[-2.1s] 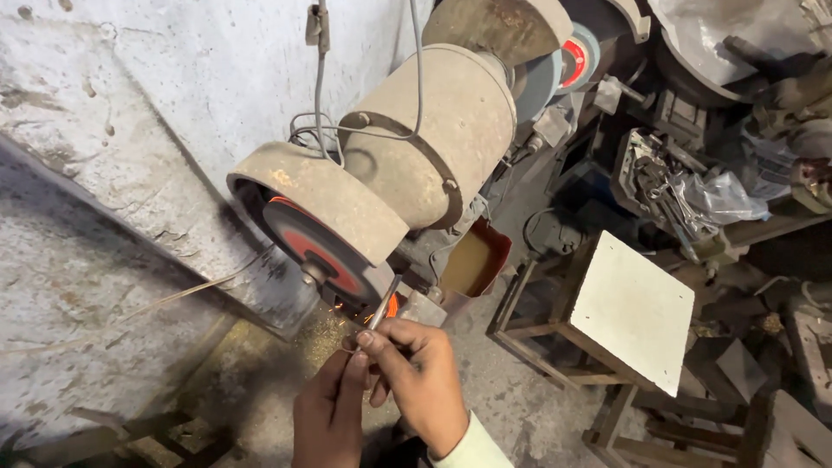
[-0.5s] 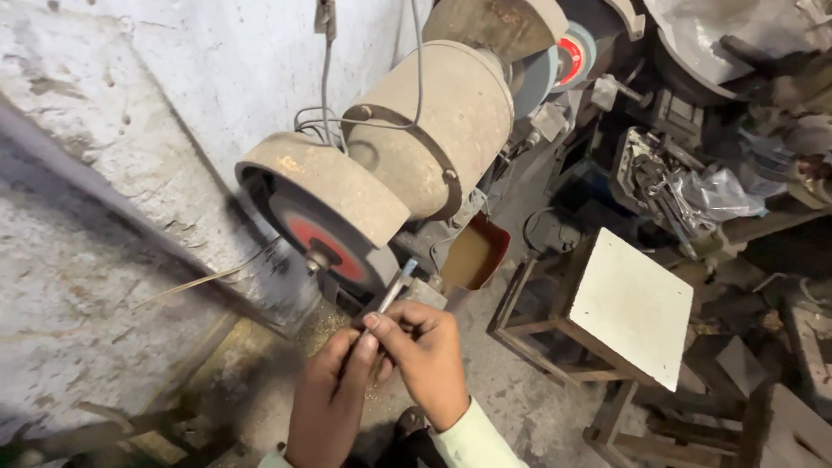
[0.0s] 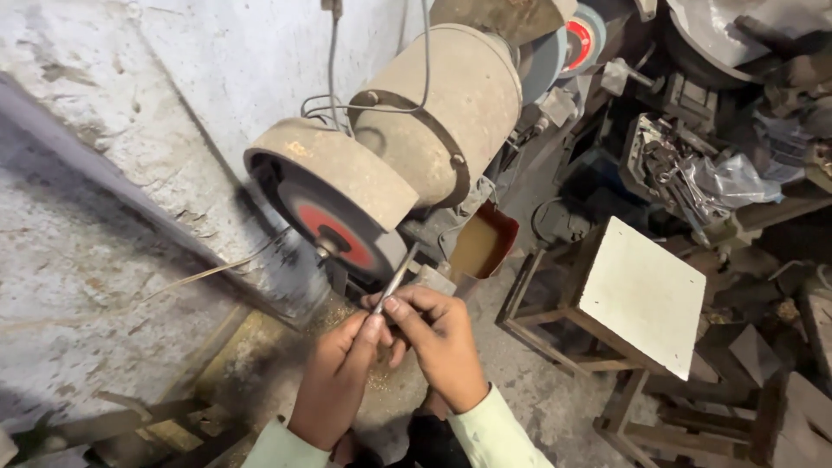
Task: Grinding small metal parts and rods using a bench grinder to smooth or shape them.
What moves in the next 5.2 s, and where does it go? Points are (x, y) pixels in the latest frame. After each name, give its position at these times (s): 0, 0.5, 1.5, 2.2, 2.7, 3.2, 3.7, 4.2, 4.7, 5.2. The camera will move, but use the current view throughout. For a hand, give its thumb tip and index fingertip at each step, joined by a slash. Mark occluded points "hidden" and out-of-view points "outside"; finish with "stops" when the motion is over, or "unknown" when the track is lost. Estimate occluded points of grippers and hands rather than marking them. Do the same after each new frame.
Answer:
left hand: (375, 320)/(382, 347) (375, 317)/(383, 331) (370, 331)/(380, 338) (372, 326)/(382, 329) (374, 321)/(385, 344) (373, 325)/(386, 348) (373, 324)/(387, 334) (381, 333)/(393, 344) (386, 336)/(394, 346) (383, 335)/(393, 352)

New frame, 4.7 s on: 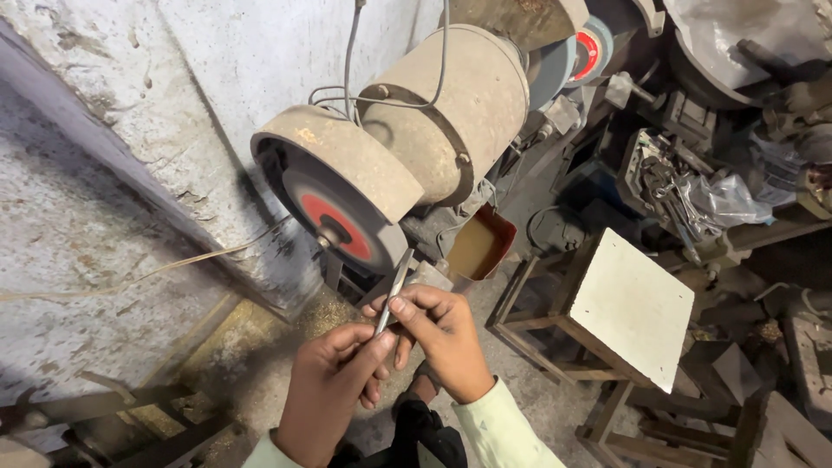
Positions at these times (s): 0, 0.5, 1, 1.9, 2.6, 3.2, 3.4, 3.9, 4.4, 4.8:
thin steel rod with flattened tip: (391, 296) (389, 299) (381, 291) (386, 290) (372, 300) (382, 292) stops
left hand: (384, 340)/(391, 351) (381, 340)/(390, 357) (366, 319)/(374, 324) (368, 321)/(367, 318) (353, 333)/(356, 323) (365, 321)/(362, 312) (366, 319)/(364, 312) (365, 325)/(376, 344) (363, 319)/(367, 315) (364, 319)/(366, 318)
right hand: (395, 299)/(376, 310) (394, 303)/(375, 313) (385, 301)/(369, 303) (383, 303)/(370, 312) (370, 311)/(360, 321) (381, 300)/(369, 315) stops

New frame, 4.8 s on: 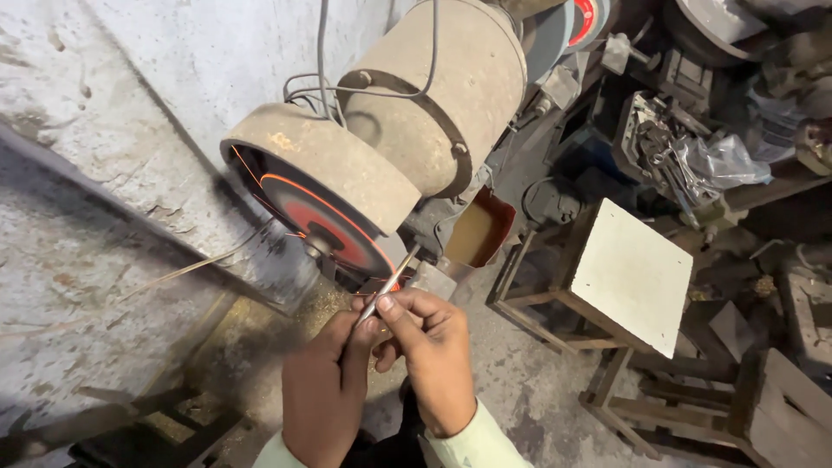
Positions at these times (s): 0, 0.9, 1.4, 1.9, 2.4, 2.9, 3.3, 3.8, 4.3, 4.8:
thin steel rod with flattened tip: (383, 291) (371, 302) (383, 289) (380, 293) (370, 305) (382, 293) (383, 293) (379, 311) (383, 295) (387, 287)
left hand: (366, 320)/(368, 317) (357, 336)/(358, 331) (367, 323)/(367, 308) (361, 330)/(360, 318) (356, 338)/(355, 329) (363, 330)/(363, 315) (369, 328)/(365, 312) (374, 334)/(370, 332) (369, 318)/(373, 334) (371, 314)/(371, 357)
right hand: (384, 300)/(370, 311) (372, 312)/(358, 321) (385, 300)/(367, 307) (377, 303)/(360, 310) (371, 314)/(355, 319) (381, 304)/(364, 311) (387, 304)/(364, 306) (394, 309)/(370, 304) (389, 305)/(364, 306) (389, 300)/(364, 306)

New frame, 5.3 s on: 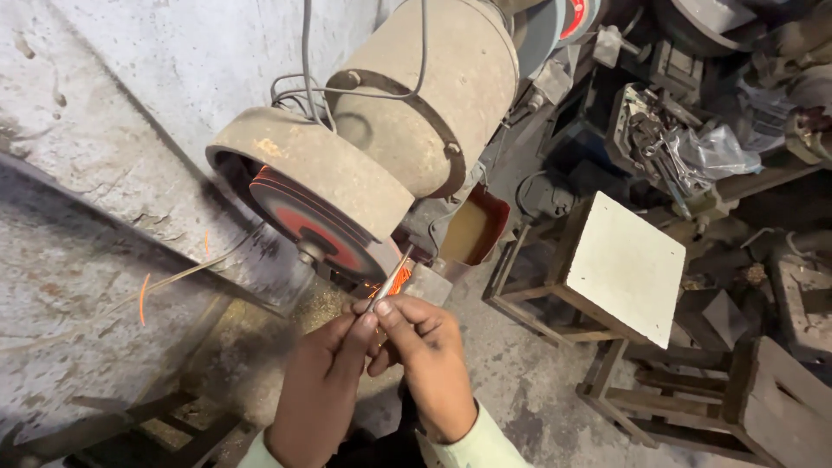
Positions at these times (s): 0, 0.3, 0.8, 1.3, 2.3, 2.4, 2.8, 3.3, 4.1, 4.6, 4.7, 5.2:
thin steel rod with flattened tip: (383, 291) (381, 294) (370, 306) (381, 294) (376, 295) (376, 295) (380, 291) (371, 304) (377, 293) (379, 306) (376, 320) (416, 359)
left hand: (368, 321)/(374, 354) (363, 326)/(367, 353) (357, 333)/(364, 348) (362, 324)/(370, 338) (360, 325)/(361, 363) (363, 324)/(366, 360) (365, 325)/(370, 360) (353, 336)/(363, 357) (362, 325)/(376, 328) (374, 337)/(377, 359) (374, 348)/(377, 363) (401, 392)/(409, 378)
right hand: (384, 306)/(360, 313) (379, 310)/(357, 315) (370, 319)/(349, 324) (381, 307)/(358, 316) (384, 306)/(357, 311) (384, 306)/(358, 312) (382, 306)/(359, 315) (372, 317)/(353, 324) (378, 307)/(362, 322) (386, 316)/(359, 316) (386, 324)/(357, 320) (418, 368)/(383, 353)

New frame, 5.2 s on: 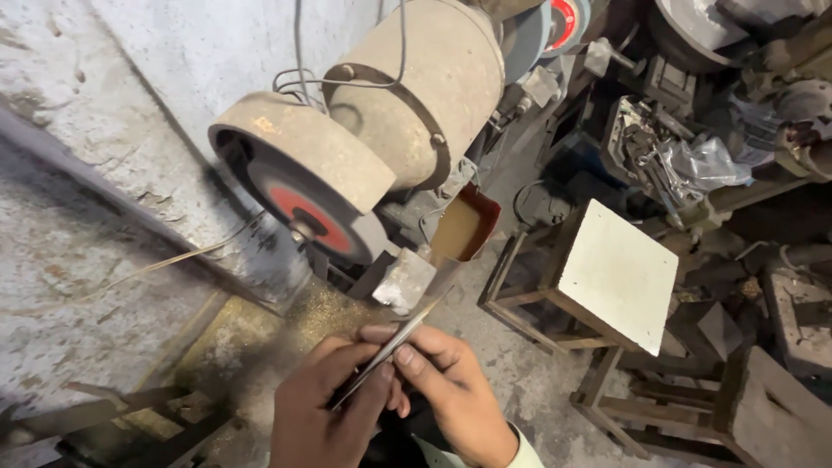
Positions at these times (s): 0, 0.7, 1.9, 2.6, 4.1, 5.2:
thin steel rod with flattened tip: (397, 339) hidden (449, 357) (383, 342) (364, 286) (363, 286)
left hand: (381, 369)/(390, 358) (359, 399)/(352, 394) (439, 389)/(418, 378) (373, 387)/(382, 387) (348, 314)/(364, 324) (345, 316)/(364, 317)
right hand: (398, 347)/(366, 333) (489, 231)/(487, 226) (445, 375)/(433, 361) (385, 355)/(376, 357) (364, 290)/(347, 305) (360, 291)/(344, 306)

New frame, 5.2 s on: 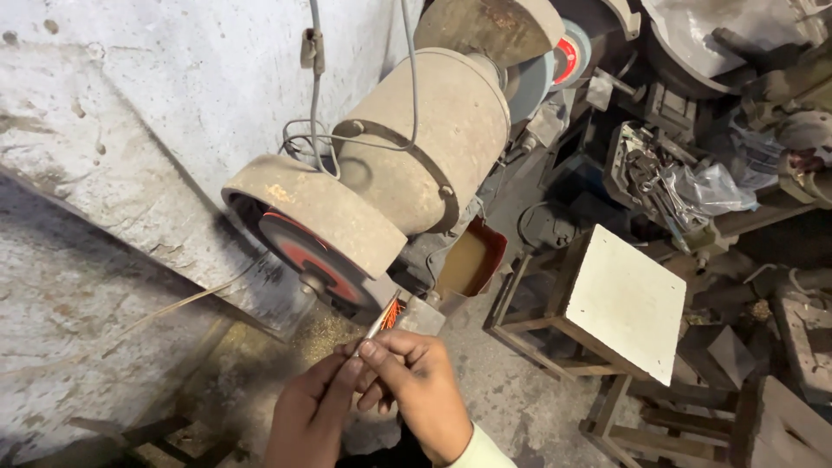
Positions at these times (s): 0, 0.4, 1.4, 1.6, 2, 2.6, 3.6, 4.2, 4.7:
thin steel rod with flattened tip: (370, 334) (369, 335) (367, 331) (368, 330) (371, 328) (361, 341) (367, 338) (387, 366) (385, 364)
left hand: (353, 365)/(371, 364) (351, 367)/(366, 363) (342, 362)/(356, 389) (347, 363)/(357, 388) (350, 364)/(364, 372) (338, 382)/(347, 401) (347, 373)/(358, 378) (370, 404)/(391, 432) (375, 399)/(389, 411)
right hand: (369, 344)/(351, 357) (363, 348)/(351, 364) (371, 339)/(350, 348) (372, 337)/(350, 346) (372, 337)/(353, 348) (362, 351)/(341, 361) (369, 344)/(348, 355) (380, 386)/(375, 396) (390, 373)/(384, 380)

